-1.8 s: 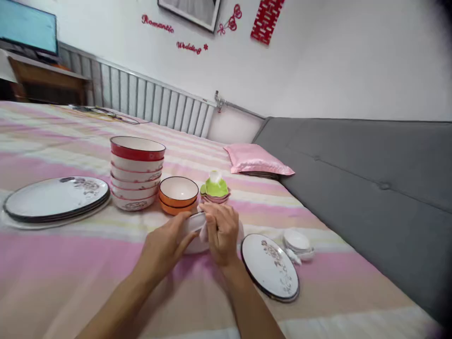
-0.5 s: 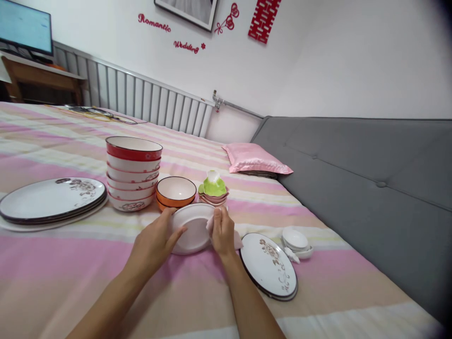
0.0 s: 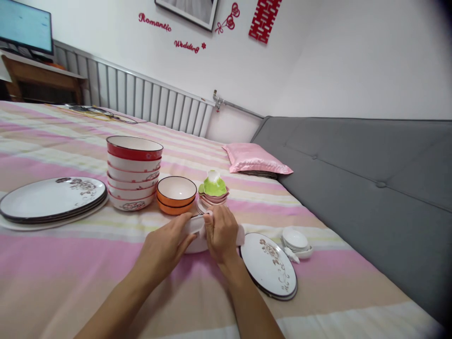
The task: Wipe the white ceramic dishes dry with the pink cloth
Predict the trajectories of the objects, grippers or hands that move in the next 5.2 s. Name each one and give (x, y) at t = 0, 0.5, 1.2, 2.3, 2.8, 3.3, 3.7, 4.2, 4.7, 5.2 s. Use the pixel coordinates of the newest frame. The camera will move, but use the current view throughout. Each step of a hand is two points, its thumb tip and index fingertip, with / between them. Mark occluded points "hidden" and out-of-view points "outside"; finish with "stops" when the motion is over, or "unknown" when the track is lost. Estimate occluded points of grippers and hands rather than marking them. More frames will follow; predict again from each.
small white plate with dark rim: (197, 234) (197, 237) (193, 230) (188, 227) (196, 241) (193, 242) (189, 235) (190, 233) (192, 242) (192, 238)
pale pink cloth: (226, 232) (236, 229) (225, 233) (224, 234) (239, 229) (237, 231) (224, 235) (226, 235) (237, 232) (233, 239)
left hand: (193, 231)/(194, 218) (189, 235)/(197, 215) (185, 226)/(178, 219) (177, 227)/(165, 228) (186, 253)/(169, 248) (193, 235)/(192, 216) (184, 228)/(175, 218) (185, 228)/(175, 218) (191, 240)/(194, 223) (191, 234)/(185, 225)
right hand: (208, 215)/(206, 216) (194, 220)/(195, 215) (220, 208)/(210, 209) (220, 209)/(212, 218) (205, 212)/(207, 219) (196, 218)/(196, 215) (215, 210)/(206, 215) (219, 209)/(212, 219) (199, 219)/(194, 208) (212, 212)/(203, 209)

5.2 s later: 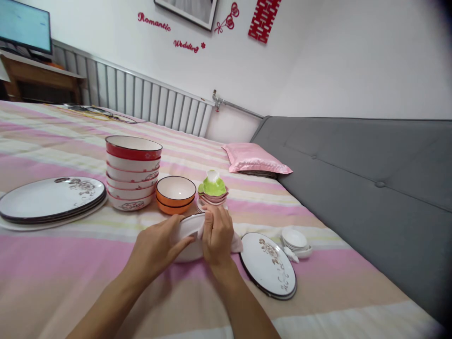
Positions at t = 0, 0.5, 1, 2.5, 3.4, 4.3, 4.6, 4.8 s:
small white plate with dark rim: (191, 238) (181, 233) (188, 228) (189, 229) (193, 237) stops
pale pink cloth: (232, 239) (226, 238) (228, 239) (226, 237) (233, 237) (218, 230) stops
left hand: (190, 234)/(184, 225) (173, 228)/(161, 226) (179, 227)/(164, 229) (180, 224)/(171, 215) (191, 236)/(192, 221) (187, 236)/(190, 221) stops
right hand: (211, 212)/(202, 209) (212, 212)/(205, 223) (220, 211)/(211, 219) (216, 209)/(207, 218) (207, 217)/(197, 211) (198, 218)/(200, 212) (200, 219)/(202, 214) (205, 216)/(204, 214)

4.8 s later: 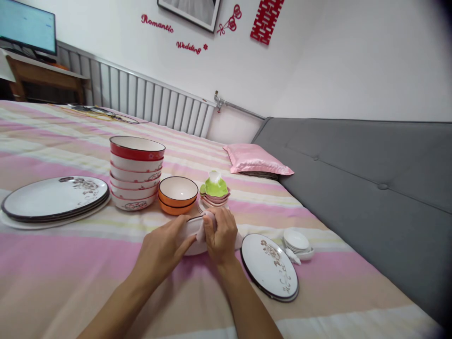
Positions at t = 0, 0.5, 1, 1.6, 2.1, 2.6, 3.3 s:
small white plate with dark rim: (196, 235) (192, 232) (187, 229) (200, 233) (193, 236) (193, 232) (197, 235)
pale pink cloth: (222, 232) (222, 234) (226, 236) (220, 222) (236, 232) (224, 234) (220, 231)
left hand: (191, 234)/(190, 221) (185, 225)/(176, 222) (177, 222)/(165, 219) (191, 236)/(180, 243) (190, 234)/(192, 215) (186, 226)/(180, 213) (193, 232)/(191, 217)
right hand: (207, 217)/(206, 214) (215, 211)/(211, 219) (213, 211)/(210, 222) (218, 208)/(218, 214) (194, 221)/(194, 208) (214, 212)/(208, 206) (220, 213)/(209, 208)

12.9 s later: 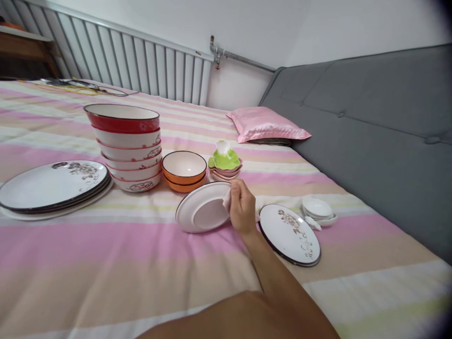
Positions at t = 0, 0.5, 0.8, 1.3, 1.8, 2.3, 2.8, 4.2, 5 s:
small white plate with dark rim: (206, 207) (206, 207) (206, 207) (207, 206) (213, 209) (216, 206) (217, 207) (224, 212) (226, 204)
pale pink cloth: (228, 202) (228, 201) (228, 201) (228, 200) (225, 206) (230, 203) (235, 201) (258, 210) (244, 197)
right hand: (236, 183)/(228, 193) (236, 183)/(228, 192) (236, 182)/(228, 191) (236, 184)/(229, 194) (231, 190)/(223, 184) (237, 183)/(227, 185) (246, 183)/(232, 186) (233, 190)/(224, 195) (256, 179)/(241, 184)

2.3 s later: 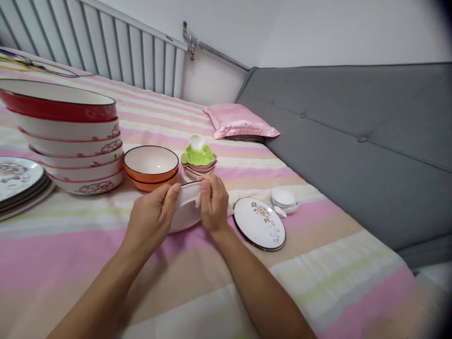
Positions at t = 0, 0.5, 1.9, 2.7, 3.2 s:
small white plate with dark rim: (185, 206) (185, 207) (192, 212) (196, 203) (194, 209)
pale pink cloth: (200, 202) (206, 200) (227, 207) (216, 195) (203, 202)
left hand: (178, 188)/(175, 204) (178, 188)/(171, 208) (192, 199)/(181, 215) (190, 196)/(190, 202) (195, 203)/(193, 211)
right hand: (206, 181)/(197, 183) (216, 180)/(203, 184) (201, 188)/(193, 194) (226, 176)/(213, 182) (208, 183)/(201, 190)

